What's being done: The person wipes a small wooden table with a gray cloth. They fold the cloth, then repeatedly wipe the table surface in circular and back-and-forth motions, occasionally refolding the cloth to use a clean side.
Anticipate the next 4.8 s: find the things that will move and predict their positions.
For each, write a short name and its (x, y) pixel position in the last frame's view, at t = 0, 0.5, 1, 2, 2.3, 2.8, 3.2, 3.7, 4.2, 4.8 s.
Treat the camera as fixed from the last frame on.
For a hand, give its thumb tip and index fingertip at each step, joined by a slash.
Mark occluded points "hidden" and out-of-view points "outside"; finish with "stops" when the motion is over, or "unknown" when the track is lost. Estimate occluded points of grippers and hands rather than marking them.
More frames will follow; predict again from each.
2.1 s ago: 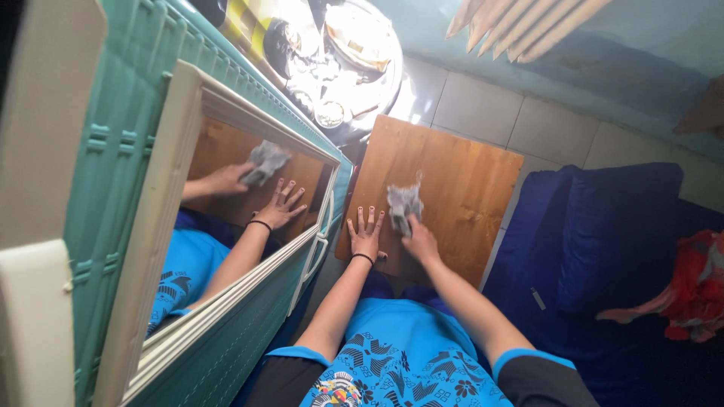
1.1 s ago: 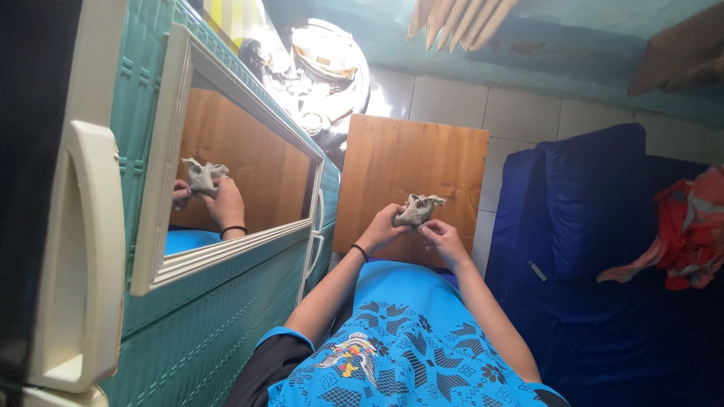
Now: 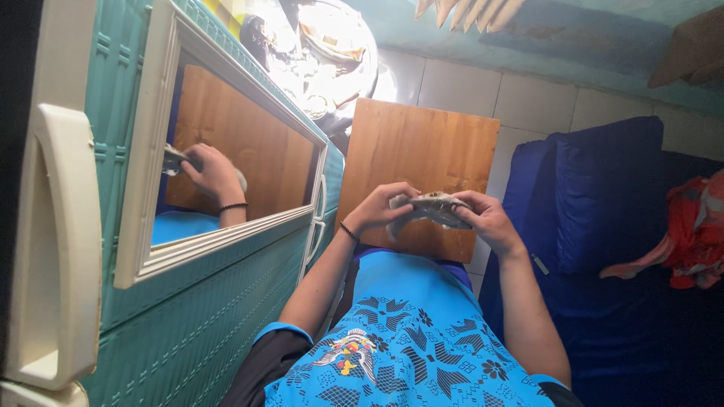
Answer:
gray cloth: (431, 210) (435, 186) (455, 112) (430, 189) (426, 178) (425, 176) (425, 179) (425, 178) (420, 202) (423, 183)
left hand: (414, 208)/(418, 201) (391, 183)/(397, 168) (398, 135)/(399, 135) (395, 169)/(401, 159) (381, 190)/(372, 182) (380, 197)/(373, 196) (378, 197)/(375, 192) (377, 195)/(369, 182) (377, 213)/(370, 194) (384, 193)/(383, 183)
right hand: (451, 209)/(446, 198) (474, 180)/(472, 171) (507, 141)/(510, 138) (489, 193)/(491, 188) (456, 211)/(468, 205) (452, 212)/(453, 216) (452, 212)/(462, 210) (464, 211)/(463, 204) (467, 237)/(461, 232) (454, 206)/(462, 206)

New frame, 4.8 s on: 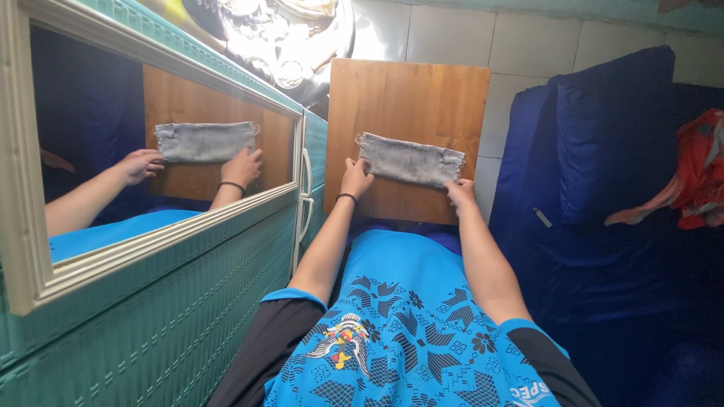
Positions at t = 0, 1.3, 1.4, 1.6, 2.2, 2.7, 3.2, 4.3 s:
gray cloth: (411, 161) (384, 146) (383, 145) (384, 146) (421, 170) (468, 68) (450, 123) (445, 87)
left hand: (371, 175)/(369, 164) (359, 173)/(354, 164) (361, 175)/(355, 167) (361, 173)/(355, 166) (357, 163)/(356, 160) stops
right hand: (445, 181)/(454, 180) (392, 183)/(389, 152) (395, 174)/(387, 153) (406, 159)/(401, 151) (444, 191)/(432, 180) (462, 105)/(469, 88) (464, 109)/(458, 109) (441, 118)/(441, 101)

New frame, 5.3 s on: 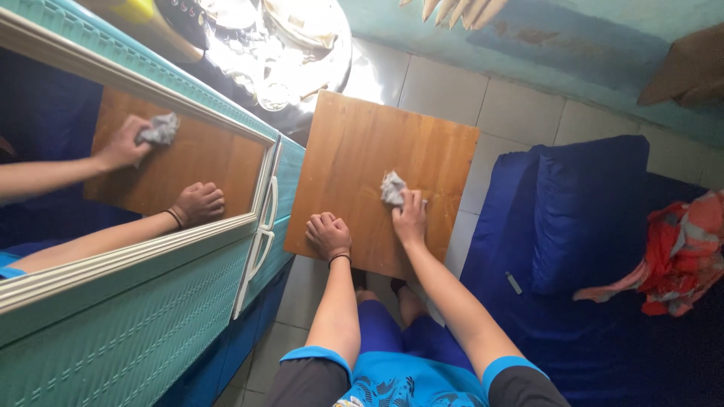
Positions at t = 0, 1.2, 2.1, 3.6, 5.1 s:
gray cloth: (394, 189) (433, 220) (438, 230) (430, 177) (394, 255)
small wooden table: (382, 184) (381, 197) (382, 203) (392, 207) (379, 237)
left hand: (334, 224)/(333, 223) (314, 240)/(293, 224) (323, 249)/(293, 223) (326, 255)/(308, 237) (356, 262)/(323, 220)
right hand: (398, 210)/(399, 195) (426, 232)/(455, 221) (431, 239)/(457, 226) (431, 194)/(436, 178) (402, 276)/(403, 255)

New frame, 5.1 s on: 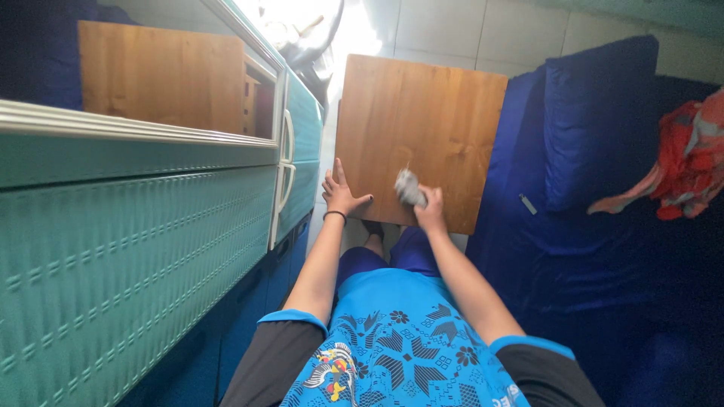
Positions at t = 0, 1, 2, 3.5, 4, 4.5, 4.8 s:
gray cloth: (408, 189) (356, 163) (389, 192) (393, 202) (357, 170) (345, 165) (360, 161)
left hand: (372, 198)/(337, 159) (359, 164)/(357, 158) (394, 191)/(395, 188) (391, 202)/(391, 197) (353, 177)/(349, 169) (339, 175)/(336, 167) (356, 174)/(350, 161)
right hand: (417, 208)/(417, 188) (443, 224)/(434, 214) (439, 227)/(433, 220) stops

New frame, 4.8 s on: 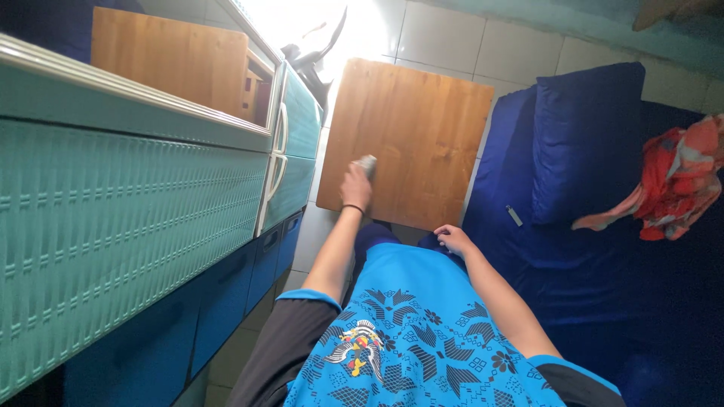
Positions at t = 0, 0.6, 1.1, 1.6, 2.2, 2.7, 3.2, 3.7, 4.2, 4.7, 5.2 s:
gray cloth: (365, 166) (422, 179) (418, 183) (459, 110) (428, 157) (420, 151) (465, 120) (441, 177) (454, 142) (473, 123) (430, 172)
left hand: (360, 178)/(356, 165) (400, 209)/(399, 187) (406, 219)/(397, 196) (411, 218)/(394, 200) (413, 221)/(395, 203) (413, 219)/(397, 201) (416, 227)/(400, 202) (414, 227)/(401, 202) stops
right hand: (439, 239)/(435, 234) (418, 197)/(427, 168) (431, 201)/(413, 177) (462, 129)/(455, 102) (449, 163)/(428, 161) (424, 178)/(416, 151) (458, 143)/(463, 116) (445, 191)/(438, 173) (458, 162)/(450, 145) (479, 140)/(470, 122) (447, 188)/(431, 173)

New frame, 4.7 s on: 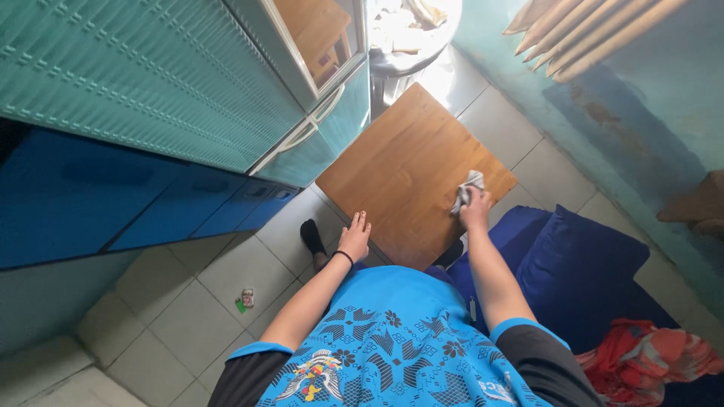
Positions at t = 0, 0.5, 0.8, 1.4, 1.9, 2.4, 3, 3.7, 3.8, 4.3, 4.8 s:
gray cloth: (468, 190) (410, 209) (461, 178) (458, 182) (389, 222) (448, 185) (419, 210) (410, 238) (405, 244) (400, 219) (465, 170)
left hand: (365, 247)/(368, 224) (365, 246)/(367, 224) (364, 247)/(369, 224) (365, 245)/(368, 222) (363, 247)/(366, 225) (362, 246)/(365, 223) (395, 222)/(408, 202) (390, 243)/(393, 245) (390, 255)/(392, 257) (383, 216)/(394, 208) (370, 241)/(377, 218)
right hand: (465, 207)/(467, 188) (415, 232)/(410, 211) (455, 197)/(457, 181) (455, 199)/(453, 182) (390, 248)/(382, 234) (436, 198)/(433, 191) (429, 242)/(426, 234) (419, 243)/(432, 232) (410, 241)/(430, 222) (403, 233)/(408, 222) (463, 183)/(467, 179)

